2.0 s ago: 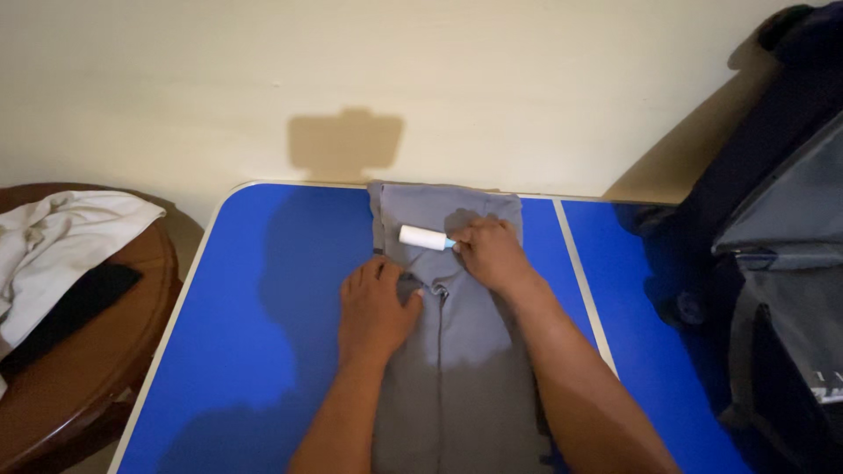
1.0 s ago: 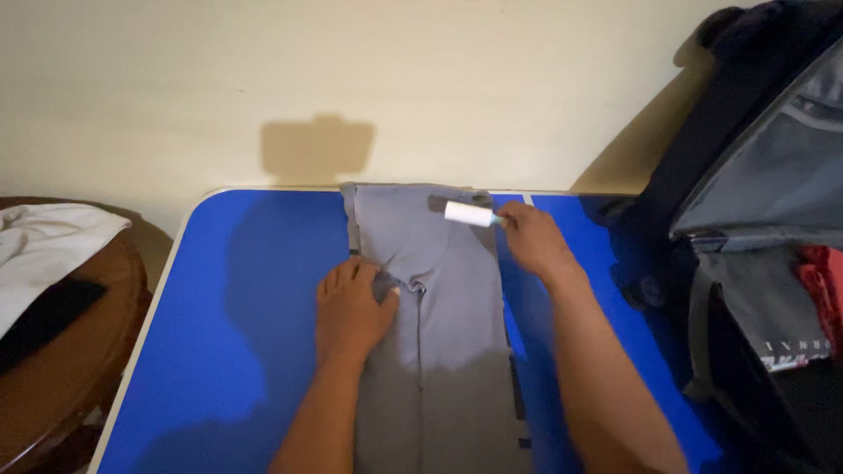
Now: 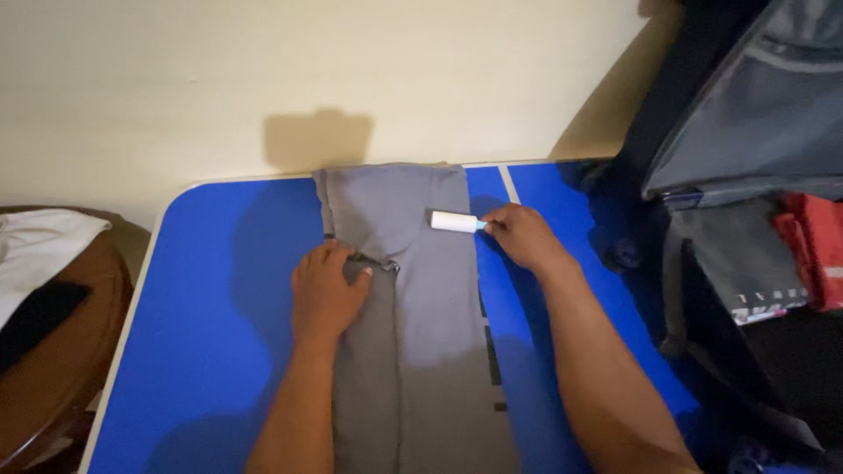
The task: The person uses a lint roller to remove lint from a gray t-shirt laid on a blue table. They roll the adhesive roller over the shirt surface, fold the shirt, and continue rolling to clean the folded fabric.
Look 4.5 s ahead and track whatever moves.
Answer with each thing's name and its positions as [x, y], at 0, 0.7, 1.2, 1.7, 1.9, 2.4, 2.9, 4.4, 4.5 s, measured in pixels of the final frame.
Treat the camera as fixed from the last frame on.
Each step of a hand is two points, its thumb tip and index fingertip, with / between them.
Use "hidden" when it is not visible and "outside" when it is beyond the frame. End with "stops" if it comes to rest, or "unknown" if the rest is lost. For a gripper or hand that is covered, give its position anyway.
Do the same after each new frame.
white lint roller with blue handle: [458, 222] [465, 241] [467, 268] [454, 251] [434, 268] [422, 248] [393, 252] [376, 293] [371, 314]
left hand: [366, 275]/[351, 251] [351, 292]/[341, 254] [348, 292]/[340, 252] [351, 295]/[338, 253] [350, 294]/[336, 254] [349, 296]/[339, 254] [349, 295]/[329, 249] [332, 281]/[335, 267] [332, 282]/[332, 265]
right hand: [489, 227]/[486, 222] [499, 249]/[493, 242] [502, 264]/[496, 259] [487, 257]/[481, 250] [471, 268]/[465, 261] [453, 259]/[449, 258] [426, 256]/[418, 247] [410, 304]/[401, 293] [414, 312]/[403, 305]

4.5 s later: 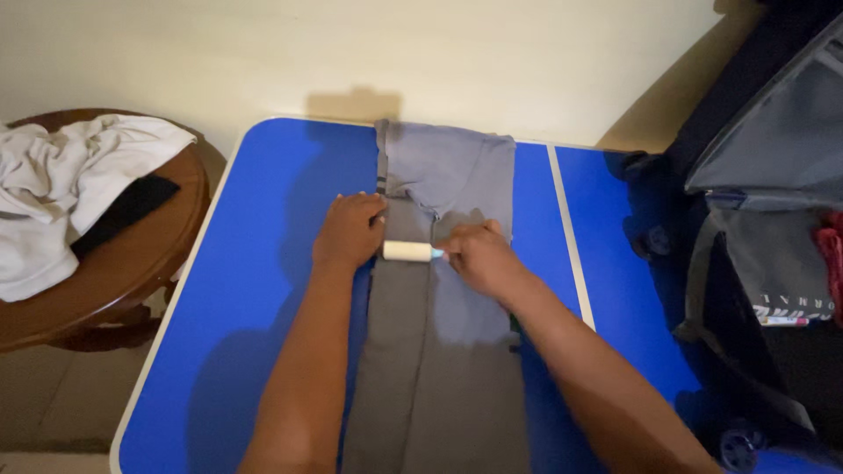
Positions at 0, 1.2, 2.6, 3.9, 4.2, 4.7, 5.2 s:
white lint roller with blue handle: [412, 252] [482, 249] [486, 262] [450, 291] [437, 299] [420, 288] [413, 314]
left hand: [381, 219]/[383, 205] [400, 260]/[386, 218] [398, 260]/[386, 230] [383, 260]/[386, 242] [379, 257]/[381, 242] [378, 258]/[383, 245] [390, 272]/[388, 251]
right hand: [450, 256]/[441, 250] [515, 261]/[506, 251] [520, 269]/[517, 263] [487, 297]/[479, 288] [476, 300]/[466, 296] [453, 303]/[450, 299] [450, 323]/[444, 317]

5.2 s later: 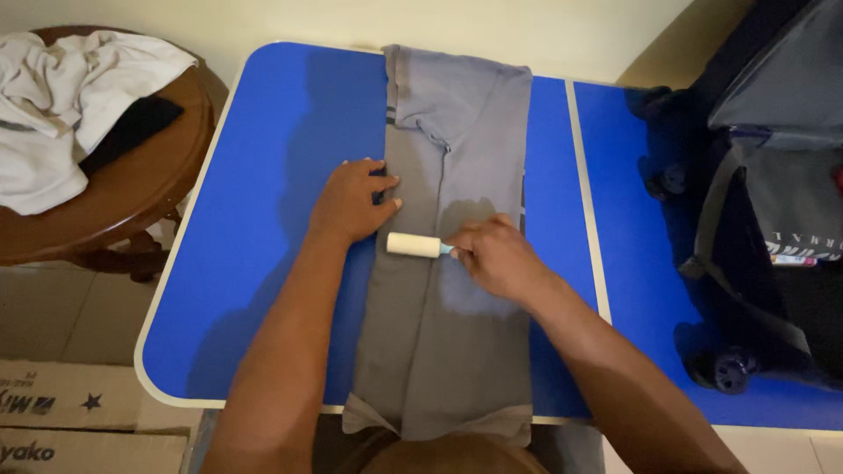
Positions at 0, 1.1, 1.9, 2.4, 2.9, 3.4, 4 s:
white lint roller with blue handle: [419, 245] [498, 285] [514, 265] [461, 303] [427, 276] [526, 222] [599, 233]
left hand: [396, 204]/[393, 182] [433, 260]/[441, 217] [444, 256]/[445, 216] [434, 247]/[439, 216] [411, 224]/[413, 203] [424, 238]/[424, 203] [470, 329]/[479, 276]
right hand: [456, 255]/[449, 249] [536, 285]/[530, 281] [547, 285]/[542, 278] [504, 306]/[494, 300] [470, 282]/[459, 275] [553, 246]/[550, 236] [618, 264]/[617, 254]

